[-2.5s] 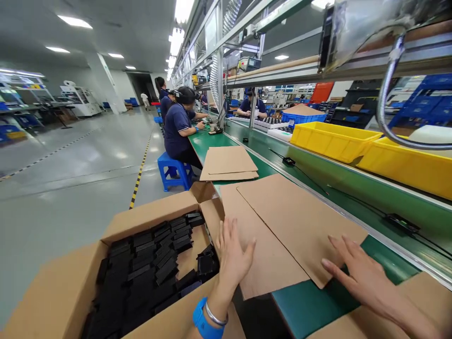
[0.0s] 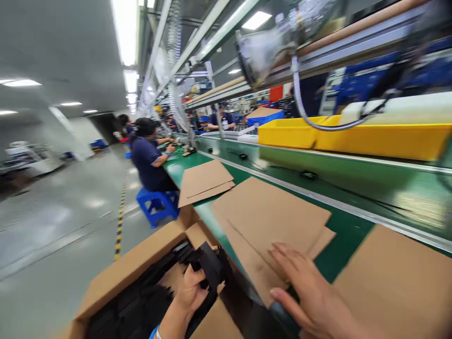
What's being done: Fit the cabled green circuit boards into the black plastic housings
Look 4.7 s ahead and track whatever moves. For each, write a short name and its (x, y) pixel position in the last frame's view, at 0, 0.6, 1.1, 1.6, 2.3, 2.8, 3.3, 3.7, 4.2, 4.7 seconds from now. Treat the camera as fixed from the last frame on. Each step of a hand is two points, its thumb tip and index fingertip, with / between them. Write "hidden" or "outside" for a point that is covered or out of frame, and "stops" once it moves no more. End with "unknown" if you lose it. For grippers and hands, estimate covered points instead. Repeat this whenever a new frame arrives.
brown cardboard sheet: (272, 221) (277, 214) stops
brown cardboard sheet: (254, 259) (365, 248) stops
black plastic housing: (210, 262) outside outside outside outside outside outside outside outside outside
black plastic housing: (201, 264) outside outside (382, 283) outside outside outside outside stops
black plastic housing: (212, 276) outside outside outside outside (305, 275) stops
left hand: (214, 264)/(219, 251) outside outside (422, 285)/(402, 279) outside unknown
right hand: (279, 288)/(271, 255) outside outside outside outside outside unknown

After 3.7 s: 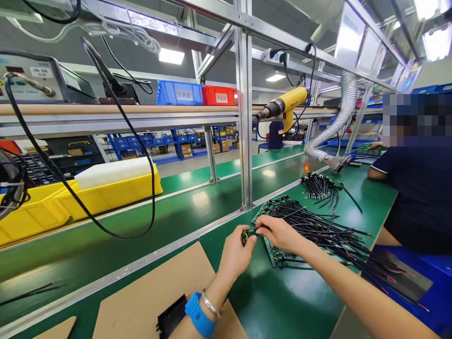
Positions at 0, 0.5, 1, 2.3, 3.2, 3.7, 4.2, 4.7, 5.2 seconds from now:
cabled green circuit board: (249, 234) (195, 291) outside outside outside outside outside outside outside
left hand: (253, 239)/(249, 233) (205, 289)/(207, 290) unknown
right hand: (260, 228)/(260, 230) (212, 300)/(202, 291) outside outside outside unknown

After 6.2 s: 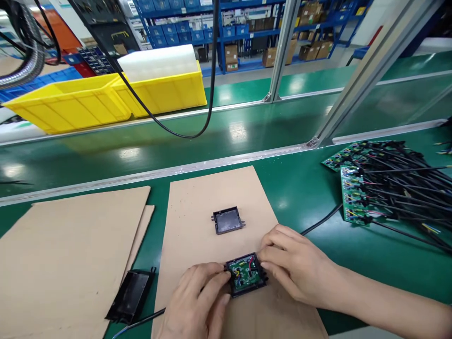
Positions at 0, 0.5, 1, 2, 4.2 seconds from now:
black plastic housing: (245, 274) (242, 278) (245, 278) (213, 238) hidden
cabled green circuit board: (245, 273) (239, 276) (245, 280) (211, 239) hidden
left hand: (219, 291)/(230, 274) (228, 294)/(229, 279) (228, 296)/(228, 276) (190, 260)/(191, 223) (402, 183)/(400, 170)
right hand: (268, 260)/(264, 268) (240, 267)/(238, 260) (234, 275)/(241, 265) (276, 210)/(266, 210) unknown

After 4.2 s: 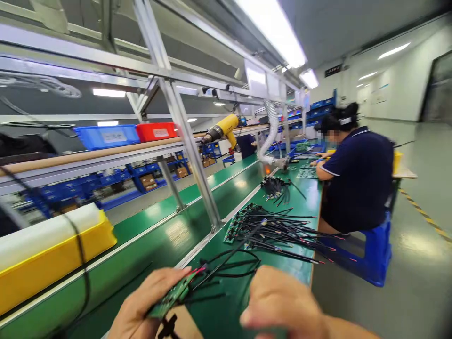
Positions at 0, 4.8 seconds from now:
cabled green circuit board: (182, 285) outside
left hand: (176, 289)/(190, 271) outside

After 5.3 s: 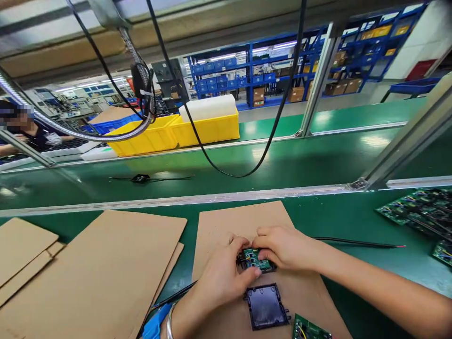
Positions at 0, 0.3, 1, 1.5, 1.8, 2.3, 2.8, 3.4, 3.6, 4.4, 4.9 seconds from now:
black plastic housing: (256, 261) (256, 258) (260, 257) (261, 260) (265, 261) (267, 254) (262, 252) (262, 252) (264, 252) (277, 252) (275, 258)
cabled green circuit board: (254, 259) (255, 259) (257, 260) (259, 260) (265, 264) (269, 255) (262, 250) (261, 250) (263, 251) (275, 255) (273, 262)
left hand: (256, 270)/(253, 249) (252, 276)/(254, 250) (239, 259)/(245, 266) (228, 268)/(241, 274) (238, 260)/(243, 266) (257, 279)/(273, 268) (251, 280)/(270, 266) (248, 277)/(270, 267) (246, 276)/(270, 266) (252, 276)/(275, 262) (252, 277)/(269, 242)
right hand: (263, 254)/(256, 255) (260, 261)/(259, 259) (260, 264)/(258, 260) (254, 267)/(250, 253) (246, 264)/(247, 251) (275, 275)/(267, 256) (288, 264)/(287, 258) (283, 253)/(279, 262) (279, 255)/(278, 260) stops

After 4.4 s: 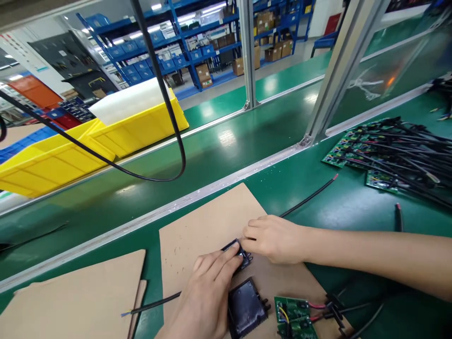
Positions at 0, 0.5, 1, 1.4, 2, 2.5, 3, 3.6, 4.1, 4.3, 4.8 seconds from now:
black plastic housing: (237, 256) (234, 268) (174, 189) (126, 215) stops
black plastic housing: (246, 307) (246, 307) (246, 307) (229, 300) outside outside (238, 308) (239, 301) (247, 296) (246, 296) (240, 304)
cabled green circuit board: (239, 256) (236, 269) (175, 189) (126, 215) stops
cabled green circuit board: (292, 312) (292, 312) (292, 312) (292, 312) (256, 297) (241, 281) (251, 282) (247, 291) (247, 292) (247, 290) (241, 282)
left hand: (223, 288)/(243, 261) (222, 290)/(231, 243) (180, 199)/(177, 177) (221, 290)/(222, 244) (265, 310)/(256, 322) (236, 317)/(236, 306) (241, 315)/(236, 274) (223, 311)/(235, 282) (219, 313)/(229, 291) (220, 310)/(228, 301) (220, 300)/(230, 307)
right hand: (253, 247)/(250, 249) (250, 250)/(249, 253) (234, 167)/(224, 168) (283, 280)/(286, 274) (279, 289)/(261, 281) (250, 288)/(250, 294) (250, 287)/(257, 287) (253, 282)/(249, 287) (253, 283)/(252, 290) (256, 287)/(250, 292) (250, 306)/(258, 304)

